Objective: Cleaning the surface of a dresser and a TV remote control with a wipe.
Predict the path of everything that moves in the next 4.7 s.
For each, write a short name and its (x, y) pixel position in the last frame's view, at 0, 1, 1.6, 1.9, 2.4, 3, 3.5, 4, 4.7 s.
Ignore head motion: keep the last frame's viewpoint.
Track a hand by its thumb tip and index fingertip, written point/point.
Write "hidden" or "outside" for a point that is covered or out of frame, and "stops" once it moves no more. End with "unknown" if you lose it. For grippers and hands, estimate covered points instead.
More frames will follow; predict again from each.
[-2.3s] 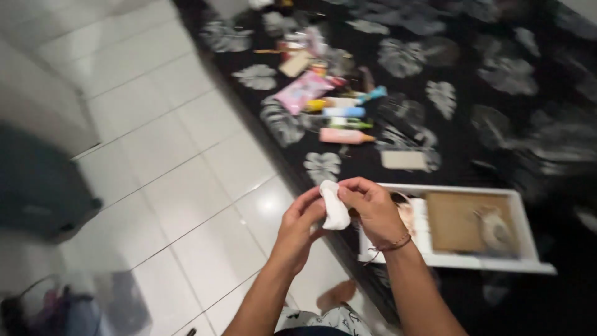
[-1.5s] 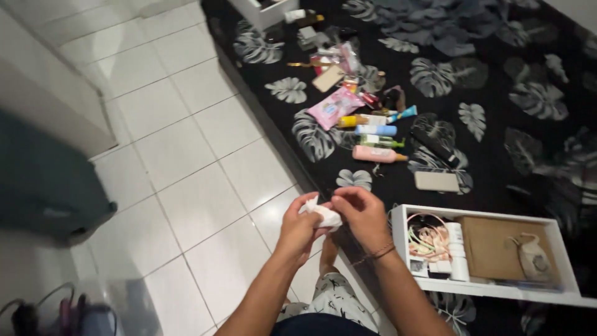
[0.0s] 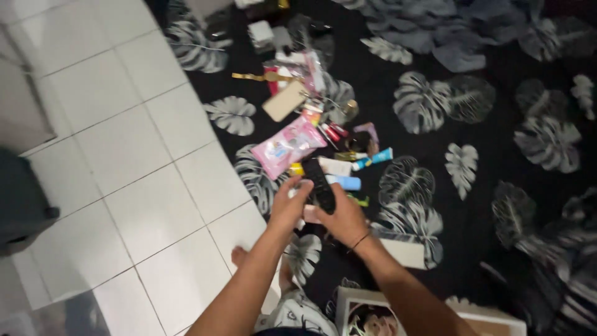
white wipe: (295, 193) hidden hidden hidden hidden hidden hidden outside outside
black TV remote control: (319, 185) outside outside outside outside outside outside outside outside
left hand: (310, 187)/(304, 182) outside outside outside outside outside outside outside outside
right hand: (316, 207)/(330, 188) outside outside outside outside outside outside outside outside

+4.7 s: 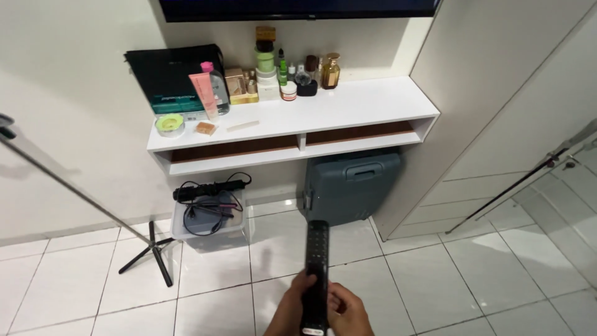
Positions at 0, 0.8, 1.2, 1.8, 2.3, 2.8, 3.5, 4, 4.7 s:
white wipe: (375, 219) (384, 168) hidden hidden hidden hidden (381, 150) (361, 148) (336, 146)
black TV remote control: (316, 277) (357, 183) (354, 176) (345, 178) (345, 174) (346, 173) (355, 173) (341, 178) (281, 185)
left hand: (312, 277)/(320, 280) (358, 179)/(364, 181) (358, 173)/(361, 174) (348, 177)/(349, 176) (349, 173)/(347, 173) (351, 171)/(348, 172) (360, 172)/(358, 171) (345, 177)/(344, 175) (284, 184)/(286, 183)
right hand: (321, 306)/(321, 281) (385, 170)/(389, 167) (379, 148)/(387, 138) (385, 141)/(391, 136) (382, 137)/(380, 134) (355, 153)/(350, 146) (385, 155)/(380, 152) (371, 144)/(368, 140) (338, 147)/(336, 146)

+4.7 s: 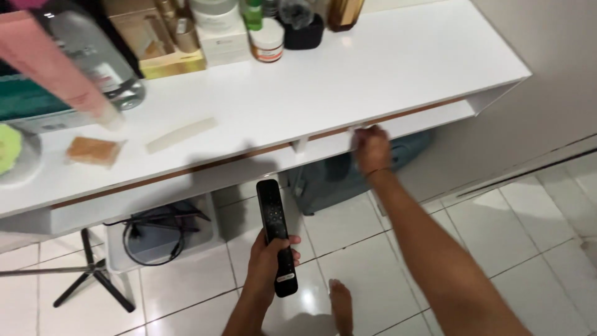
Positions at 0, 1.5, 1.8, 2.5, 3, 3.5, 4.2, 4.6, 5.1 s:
white wipe: (356, 135) (188, 192) (195, 188) (41, 252) outside outside outside outside outside
black TV remote control: (277, 238) (160, 285) (80, 329) outside outside outside outside outside hidden
left hand: (284, 241)/(284, 227) (159, 282)/(168, 271) (79, 327)/(95, 306) outside outside outside outside outside unknown
right hand: (361, 138)/(357, 134) (206, 200)/(192, 196) (199, 192)/(195, 188) (47, 252)/(46, 248) outside outside outside outside unknown

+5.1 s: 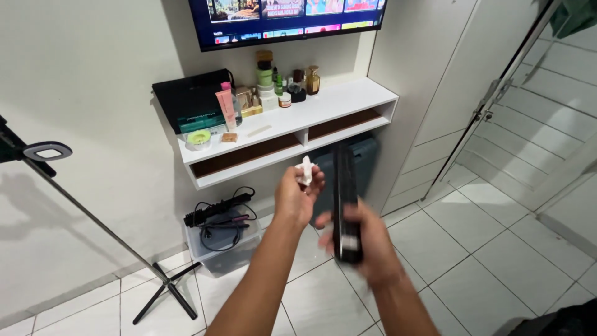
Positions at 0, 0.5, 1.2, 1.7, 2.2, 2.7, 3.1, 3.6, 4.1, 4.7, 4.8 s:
white wipe: (305, 171) (295, 130) hidden hidden (298, 107) (299, 106) hidden hidden hidden (298, 125) (297, 126)
black TV remote control: (346, 203) (329, 130) (328, 107) (326, 110) (325, 116) (325, 116) (325, 117) (324, 118) (324, 123) (321, 134) (320, 134)
left hand: (302, 169)/(311, 165) (299, 129)/(303, 115) (299, 100)/(301, 82) (298, 104)/(301, 88) (301, 106)/(305, 93) (301, 106)/(305, 93) (300, 107)/(306, 94) (301, 109)/(305, 95) (300, 117)/(304, 104) (298, 125)/(304, 113) (298, 124)/(305, 114)
right hand: (350, 205)/(330, 199) (334, 112)/(313, 122) (337, 88)/(315, 96) (331, 90)/(314, 102) (326, 96)/(316, 108) (326, 96)/(317, 108) (326, 96)/(316, 108) (325, 95)/(316, 107) (323, 104)/(316, 115) (320, 116)/(314, 122) (319, 117)/(313, 123)

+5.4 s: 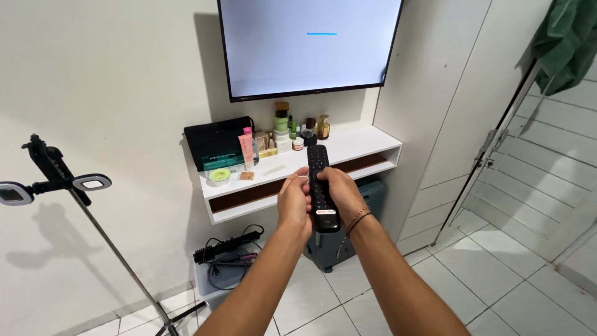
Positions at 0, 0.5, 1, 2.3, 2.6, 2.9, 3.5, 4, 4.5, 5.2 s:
white wipe: hidden hidden hidden hidden hidden hidden (294, 197) (274, 182) (293, 158) (306, 152)
black TV remote control: (323, 189) (322, 188) (318, 189) (301, 212) (292, 205) (294, 189) (256, 204) (254, 202) (274, 185) (290, 164)
left hand: (304, 179)/(309, 168) (304, 178)/(307, 169) (300, 181)/(302, 170) (286, 204)/(301, 206) (283, 197)/(293, 198) (283, 180)/(293, 180) (252, 192)/(260, 198) (256, 196)/(259, 198) (277, 180)/(277, 184) (297, 161)/(293, 163)
right hand: (321, 172)/(316, 177) (322, 172)/(314, 179) (316, 174)/(309, 180) (302, 195)/(297, 197) (308, 197)/(300, 198) (296, 209)/(295, 191) (297, 198)/(297, 197) (278, 185)/(276, 181) (298, 164)/(297, 159) (314, 156)/(309, 153)

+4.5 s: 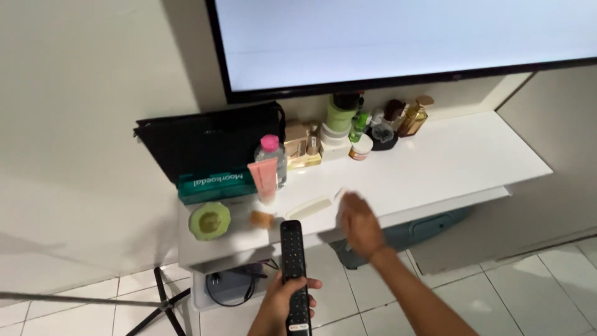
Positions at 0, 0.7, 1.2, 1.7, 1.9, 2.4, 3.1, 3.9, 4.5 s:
white wipe: (340, 195) (366, 175) (394, 178) (415, 153) (418, 136) (476, 128) (499, 133) (525, 138) (426, 173)
black TV remote control: (295, 280) (333, 230) (345, 209) (378, 197) (379, 200) (377, 194) (432, 173) (439, 175) (402, 189)
left hand: (301, 277)/(300, 270) (349, 234)/(339, 224) (354, 219)/(348, 209) (389, 209)/(377, 201) (389, 210)/(378, 199) (390, 199)/(375, 192) (446, 183)/(429, 175) (457, 183)/(442, 176) (421, 194)/(407, 189)
right hand: (346, 213)/(346, 196) (379, 189)/(371, 180) (402, 189)/(396, 185) (419, 165)/(415, 162) (424, 147)/(416, 138) (478, 132)/(473, 134) (449, 118)/(446, 118) (526, 148)/(522, 144) (431, 179)/(428, 181)

